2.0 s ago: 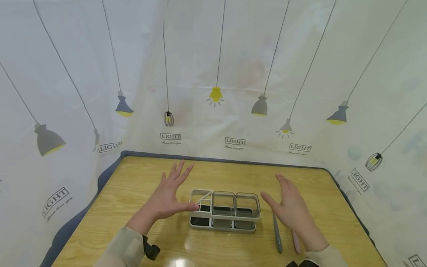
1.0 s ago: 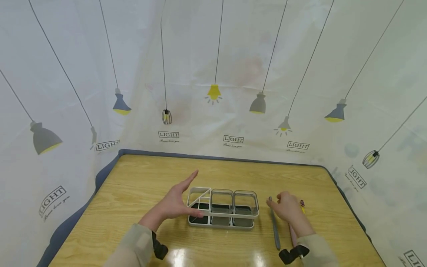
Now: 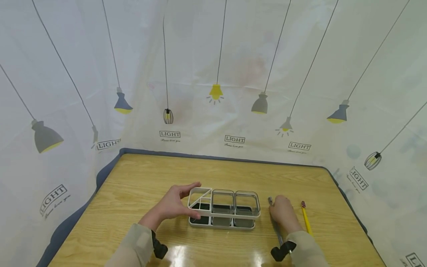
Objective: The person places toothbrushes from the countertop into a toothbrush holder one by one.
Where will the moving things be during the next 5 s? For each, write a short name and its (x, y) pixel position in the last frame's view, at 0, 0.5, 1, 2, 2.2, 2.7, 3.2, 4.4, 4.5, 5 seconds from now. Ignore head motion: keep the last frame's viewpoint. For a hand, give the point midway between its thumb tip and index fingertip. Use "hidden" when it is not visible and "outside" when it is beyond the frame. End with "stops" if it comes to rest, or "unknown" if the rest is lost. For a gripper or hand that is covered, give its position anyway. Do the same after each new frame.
gray toothbrush: (275, 224) (280, 220) (284, 206) (270, 179) (264, 176) (243, 172) (218, 173) (202, 197) stops
right hand: (271, 205) (278, 199) (280, 185) (269, 162) (264, 160) (243, 158) (218, 160) (202, 182) (202, 183) (204, 186)

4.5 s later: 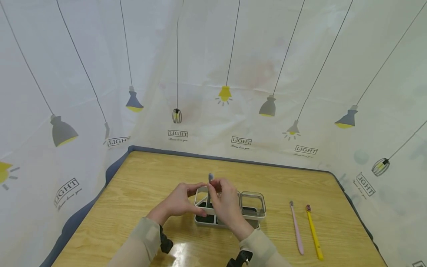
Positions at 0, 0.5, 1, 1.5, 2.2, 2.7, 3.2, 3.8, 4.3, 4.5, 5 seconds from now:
pink toothbrush: (296, 227) (296, 227) (296, 227) (296, 227) (297, 228) (299, 227) (299, 225) (291, 204) (279, 191) (274, 186) (253, 182)
right hand: (209, 182) (212, 186) (247, 177) (284, 183) (290, 207) (291, 207) (293, 204) (286, 180) (276, 169) (271, 165) (254, 163)

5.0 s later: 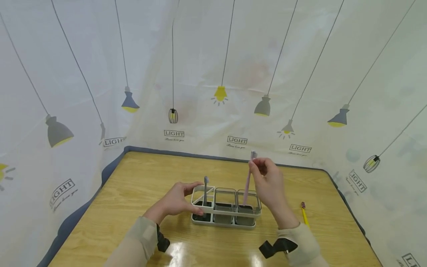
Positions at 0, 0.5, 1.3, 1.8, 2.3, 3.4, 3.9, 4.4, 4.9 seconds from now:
pink toothbrush: (248, 179) (227, 177) (214, 188) (212, 194) stops
right hand: (249, 162) (230, 161) (215, 173) (212, 182) (211, 186) (227, 188) (263, 183) (289, 190) (300, 202)

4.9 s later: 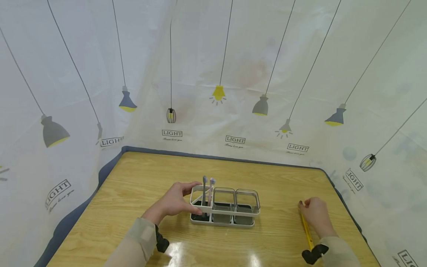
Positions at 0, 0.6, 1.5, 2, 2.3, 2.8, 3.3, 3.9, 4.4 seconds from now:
yellow toothbrush: (306, 226) (305, 227) (304, 214) (295, 197) (289, 188) (272, 178) (255, 175) (232, 175) (215, 183)
right hand: (298, 200) (300, 209) (297, 191) (292, 175) (288, 168) (272, 161) (256, 159) (232, 160) (217, 168)

